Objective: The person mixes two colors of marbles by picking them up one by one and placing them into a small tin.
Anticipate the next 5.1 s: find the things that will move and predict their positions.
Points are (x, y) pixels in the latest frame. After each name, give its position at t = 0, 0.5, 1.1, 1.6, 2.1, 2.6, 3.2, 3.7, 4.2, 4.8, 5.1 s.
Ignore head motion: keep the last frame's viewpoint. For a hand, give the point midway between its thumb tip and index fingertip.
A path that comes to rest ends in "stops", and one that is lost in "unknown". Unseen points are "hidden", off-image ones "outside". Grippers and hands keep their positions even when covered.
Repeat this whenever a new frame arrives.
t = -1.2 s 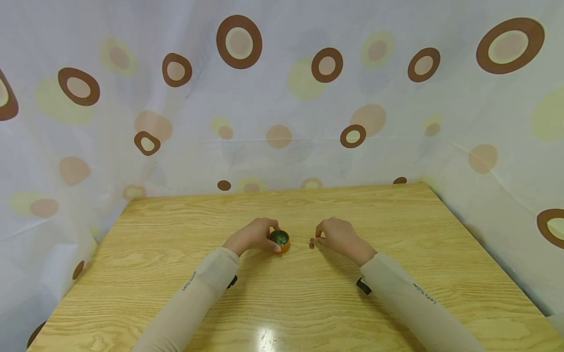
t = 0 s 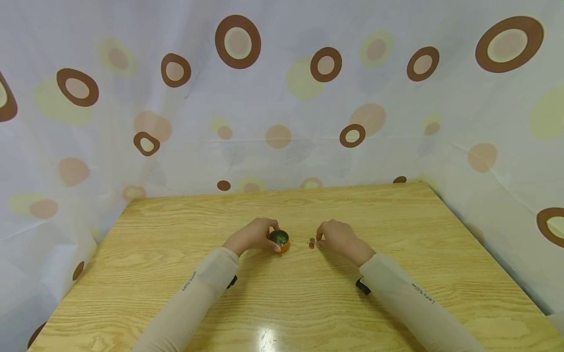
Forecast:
small pale green marble: (317, 241) (315, 236) (309, 231) (301, 230) (293, 230) (285, 233) (282, 233) hidden hidden hidden hidden
right hand: (323, 242) (319, 236) (314, 230) (307, 228) (299, 229) (291, 232) (288, 233) (293, 230) (301, 228) (313, 233) (315, 235)

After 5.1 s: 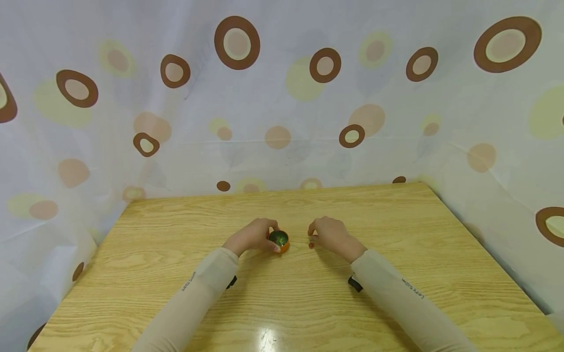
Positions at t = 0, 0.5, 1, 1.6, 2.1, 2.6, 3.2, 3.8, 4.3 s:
small reddish-brown marble: (311, 240) (312, 239) (312, 239) (312, 239) (307, 232) (299, 230) (291, 232) (285, 234) (282, 235)
right hand: (315, 235) (317, 236) (317, 237) (317, 236) (312, 230) (305, 229) (297, 230) (291, 234) (288, 235)

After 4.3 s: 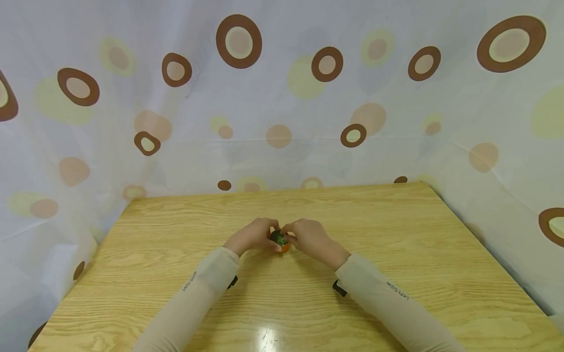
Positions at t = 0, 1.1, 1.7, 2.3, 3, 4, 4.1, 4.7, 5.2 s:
small reddish-brown marble: (312, 245) (312, 245) (312, 245) (312, 245) (311, 246) (303, 239) (301, 239) (294, 235) (287, 234)
right hand: (289, 235) (300, 231) (311, 233) (317, 243) (317, 244) (308, 238) (307, 237) (300, 234) (293, 233)

